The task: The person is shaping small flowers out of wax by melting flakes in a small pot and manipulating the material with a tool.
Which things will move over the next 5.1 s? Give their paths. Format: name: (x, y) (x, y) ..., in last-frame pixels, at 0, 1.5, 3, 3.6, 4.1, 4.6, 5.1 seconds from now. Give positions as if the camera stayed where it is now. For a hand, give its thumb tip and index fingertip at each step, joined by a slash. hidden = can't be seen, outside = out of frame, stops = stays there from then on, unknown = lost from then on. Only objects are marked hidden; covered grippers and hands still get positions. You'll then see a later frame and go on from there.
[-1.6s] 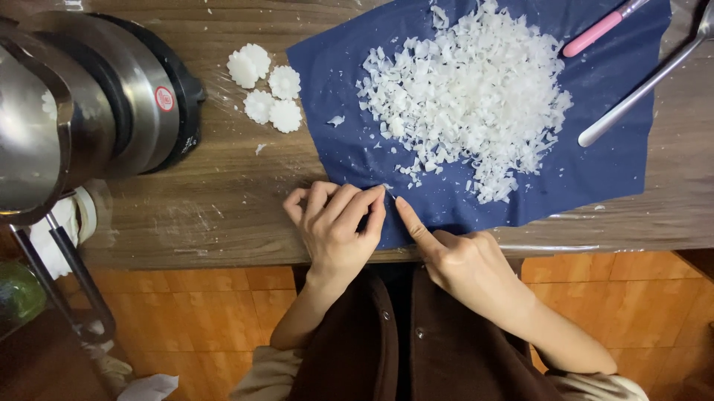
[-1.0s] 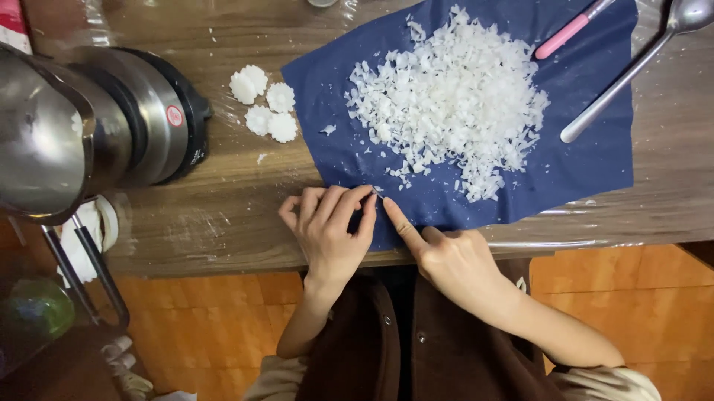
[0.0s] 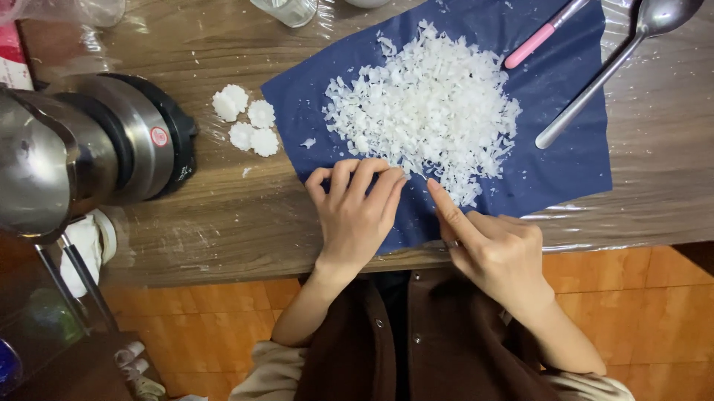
small metal craft knife: (426, 177) (380, 208) (383, 208) (380, 210) (381, 211) (383, 206) (379, 214)
small white wax piece: (406, 174) (363, 197) stops
left hand: (401, 174)/(399, 177) (360, 196)/(360, 195) (366, 194)/(365, 205) (365, 200)/(368, 203) (362, 195)/(363, 208) stops
right hand: (456, 222)/(427, 192) (405, 246)/(385, 215) (412, 248)/(392, 215) (416, 247)/(383, 217) (421, 245)/(388, 218) (416, 245)/(391, 215) (408, 252)/(386, 221)

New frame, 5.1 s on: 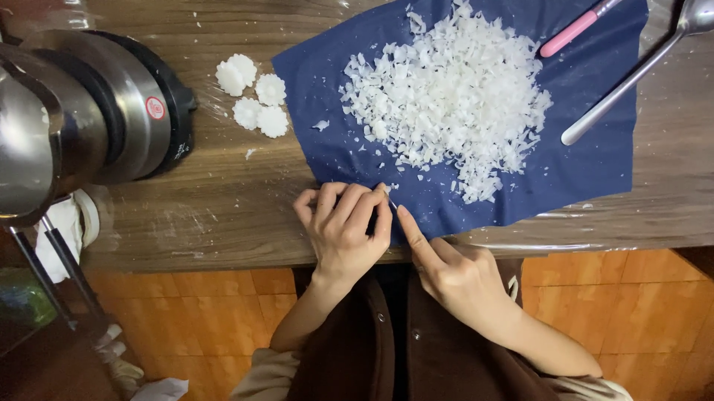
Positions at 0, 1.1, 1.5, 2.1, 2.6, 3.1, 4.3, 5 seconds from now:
left hand: (379, 185)/(379, 203) (381, 187)/(382, 202) (381, 187)/(382, 202) (380, 203)/(384, 198) (380, 190)/(380, 193) stops

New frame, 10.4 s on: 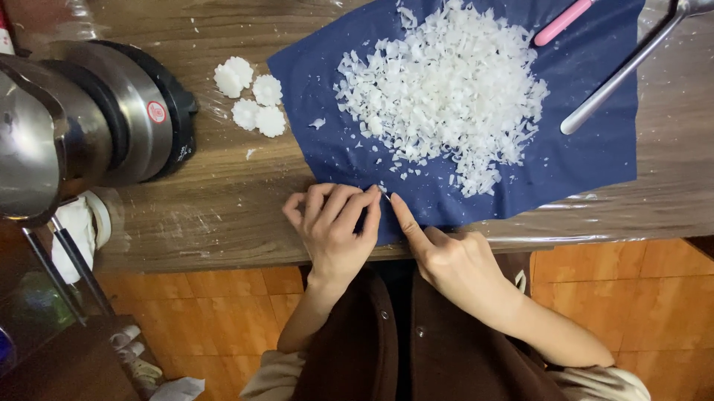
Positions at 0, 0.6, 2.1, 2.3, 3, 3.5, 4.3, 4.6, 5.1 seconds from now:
small metal craft knife: (387, 196) (393, 189) (402, 189) (390, 200) (388, 199) (397, 186) (389, 201) stops
right hand: (427, 238)/(393, 199) (428, 236)/(402, 193) (437, 236)/(412, 196) (426, 244)/(398, 207) (423, 246)/(400, 203) (431, 233)/(405, 192) (422, 242)/(395, 204) stops

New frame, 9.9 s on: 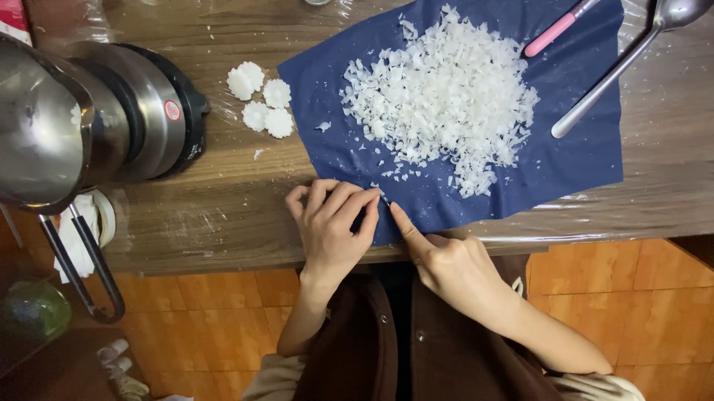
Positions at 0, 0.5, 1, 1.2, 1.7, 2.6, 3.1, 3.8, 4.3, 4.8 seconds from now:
small metal craft knife: (387, 202) (384, 200) (392, 201) (391, 200) (388, 197) (390, 199) (396, 202) (390, 200) (385, 200) (394, 188)
left hand: (373, 193)/(381, 193) (372, 192)/(380, 191) (379, 197)/(380, 192) (377, 193)/(381, 197) (376, 192)/(381, 201) (380, 194)/(381, 196) (378, 196)/(380, 193) (381, 194)/(382, 205) (375, 193)/(375, 207) (374, 194)/(375, 200)
right hand: (421, 248)/(395, 209) (431, 244)/(393, 209) (424, 244)/(398, 209) (425, 251)/(399, 208) (420, 243)/(392, 204) (421, 251)/(399, 207) (424, 245)/(402, 211) (424, 244)/(396, 206) (427, 241)/(392, 202) (430, 235)/(405, 197)

